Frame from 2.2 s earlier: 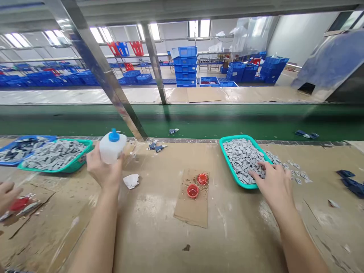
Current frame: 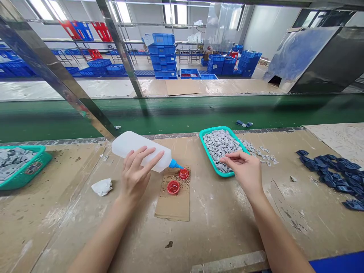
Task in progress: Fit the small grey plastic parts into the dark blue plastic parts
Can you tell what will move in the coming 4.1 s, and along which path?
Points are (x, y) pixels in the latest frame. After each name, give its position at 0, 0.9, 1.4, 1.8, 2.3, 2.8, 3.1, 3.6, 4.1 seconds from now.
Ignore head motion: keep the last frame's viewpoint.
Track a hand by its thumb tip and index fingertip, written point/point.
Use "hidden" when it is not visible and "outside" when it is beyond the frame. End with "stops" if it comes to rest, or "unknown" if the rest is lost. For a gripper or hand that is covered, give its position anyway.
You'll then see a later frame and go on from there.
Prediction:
white glue bottle with blue nozzle: (143, 152) (58, 157) (65, 154) (70, 151) stops
dark blue plastic part: (241, 123) (241, 123) (241, 123) (241, 123) (241, 123) (202, 121) (184, 131) (153, 156) (173, 183)
small grey plastic part: (222, 160) (197, 169) (187, 173) (187, 172) (186, 171) (187, 168) (191, 167) (196, 167) (185, 184)
left hand: (142, 164)/(163, 153) (83, 157)/(51, 155) unknown
right hand: (221, 158)/(225, 157) (199, 171)/(200, 169) (186, 173)/(190, 175) (186, 170)/(189, 174) (186, 168)/(189, 174) (188, 165)/(189, 172) (192, 166)/(194, 172) (198, 169)/(199, 172) (187, 184)/(190, 186)

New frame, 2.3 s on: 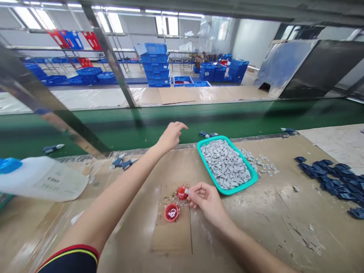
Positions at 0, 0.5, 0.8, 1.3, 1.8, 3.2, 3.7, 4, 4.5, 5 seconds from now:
dark blue plastic part: (204, 134) (201, 132) (183, 146) (151, 189) (175, 225) (159, 156) (122, 142) stops
dark blue plastic part: (213, 135) (213, 135) (213, 135) (213, 135) (213, 135) (213, 135) (213, 135) (183, 155) (155, 190) (157, 197)
small grey plastic part: (187, 191) (188, 189) (193, 188) (198, 189) (188, 214) hidden hidden hidden hidden hidden
small grey plastic part: hidden hidden hidden hidden hidden hidden hidden hidden (196, 198) (186, 194)
left hand: (179, 133)/(188, 130) (201, 134)/(206, 133) (182, 148)/(187, 144) (154, 190)/(155, 184) (186, 216)/(176, 212) (159, 160)/(163, 153) (167, 138)/(169, 129) (181, 158)/(183, 152) (157, 188)/(156, 175) (167, 200)/(157, 194)
right hand: (187, 190)/(190, 194) (189, 187)/(190, 192) (193, 188)/(196, 192) (201, 191)/(202, 193) (191, 215)/(193, 216) (228, 175)/(227, 176) (224, 169)/(222, 171) (229, 164)/(224, 163) (198, 197)/(194, 195) (186, 192)/(189, 194)

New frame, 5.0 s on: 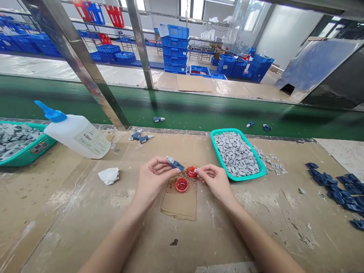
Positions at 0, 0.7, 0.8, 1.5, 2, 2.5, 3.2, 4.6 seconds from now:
dark blue plastic part: (176, 164) (188, 175) (188, 177) (166, 126) (162, 122) (159, 119) stops
dark blue plastic part: (250, 124) (250, 124) (250, 124) (250, 124) (250, 124) (221, 109) (158, 153) (191, 177)
small grey plastic part: hidden hidden hidden hidden hidden hidden (198, 170) (194, 182)
left hand: (181, 170)/(172, 165) (193, 181)/(184, 176) (193, 182)/(186, 177) (174, 129)/(179, 121) (202, 113)/(209, 107) (213, 115)/(213, 113) (157, 154)/(157, 149) (196, 187)/(194, 174)
right hand: (196, 169)/(198, 172) (196, 174)/(198, 178) (195, 177)/(199, 180) (234, 165)/(233, 168) (244, 152)/(238, 145) (238, 153)/(235, 154) (200, 168)/(200, 171) (193, 183)/(196, 177)

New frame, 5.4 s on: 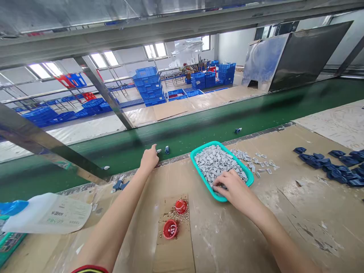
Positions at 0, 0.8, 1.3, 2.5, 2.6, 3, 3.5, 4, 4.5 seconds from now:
dark blue plastic part: (158, 151) (105, 172) (105, 172) (105, 172) (105, 172) (105, 172) hidden hidden hidden
dark blue plastic part: (167, 149) (145, 193) (144, 225) (161, 237) (162, 231) (165, 191) (138, 182) (113, 173) (113, 173)
dark blue plastic part: (238, 130) (238, 130) (238, 130) (238, 130) (238, 130) (238, 130) (238, 130) (174, 151) (128, 221)
small grey plastic part: hidden (188, 211) (182, 209) (178, 229) (177, 227) hidden hidden hidden hidden
small grey plastic part: hidden hidden hidden hidden hidden hidden hidden (201, 192) (184, 207)
left hand: (158, 153)/(157, 145) (147, 193)/(149, 186) (153, 221)/(151, 211) (172, 233)/(172, 222) (176, 235)/(172, 215) (166, 198)/(161, 177) (169, 153)/(172, 142) (177, 150)/(178, 146) (141, 213)/(140, 207)
right hand: (217, 185)/(215, 189) (187, 215)/(192, 213) (181, 210)/(186, 209) (175, 231)/(180, 221) (173, 230)/(178, 225) (221, 179)/(220, 177) (222, 177)/(221, 179) (204, 192)/(200, 190) (184, 207)/(186, 208)

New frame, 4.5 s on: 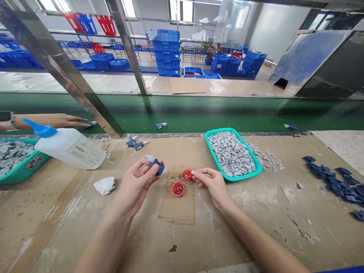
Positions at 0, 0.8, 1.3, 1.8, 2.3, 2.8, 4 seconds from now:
dark blue plastic part: (156, 165) (170, 177) (178, 183) (188, 163) (174, 120) (137, 120) (137, 120)
small grey plastic part: (193, 173) (194, 175) (189, 184) hidden hidden hidden hidden
left hand: (159, 165)/(156, 161) (180, 180)/(175, 174) (187, 189)/(185, 180) (185, 170)/(182, 155) (167, 130)/(172, 116) (162, 150)/(163, 139) (156, 172)/(162, 162)
right hand: (195, 172)/(194, 174) (197, 176)/(196, 177) (191, 184)/(195, 187) (216, 165)/(214, 163) (227, 166)/(224, 167) (230, 156)/(227, 156) (192, 173)/(194, 176)

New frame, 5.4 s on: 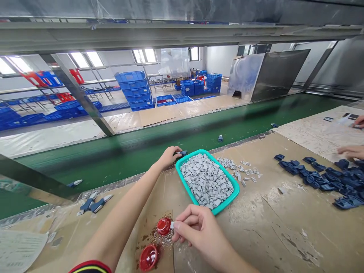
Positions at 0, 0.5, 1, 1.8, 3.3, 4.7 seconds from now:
dark blue plastic part: (182, 153) (130, 193) (141, 226) (176, 236) (140, 160) (140, 160)
dark blue plastic part: (220, 138) (220, 138) (220, 138) (220, 138) (180, 150) outside
small grey plastic part: (172, 225) (170, 235) (175, 226) (156, 265) hidden hidden
left hand: (183, 155)/(182, 152) (126, 201)/(129, 190) (135, 245)/(128, 227) outside (178, 153)/(173, 147) (121, 246)/(115, 231)
right hand: (171, 223)/(177, 227) (170, 234)/(176, 238) (176, 228)/(181, 227) (155, 267)/(165, 264) (211, 198)/(211, 202) (171, 233)/(177, 226)

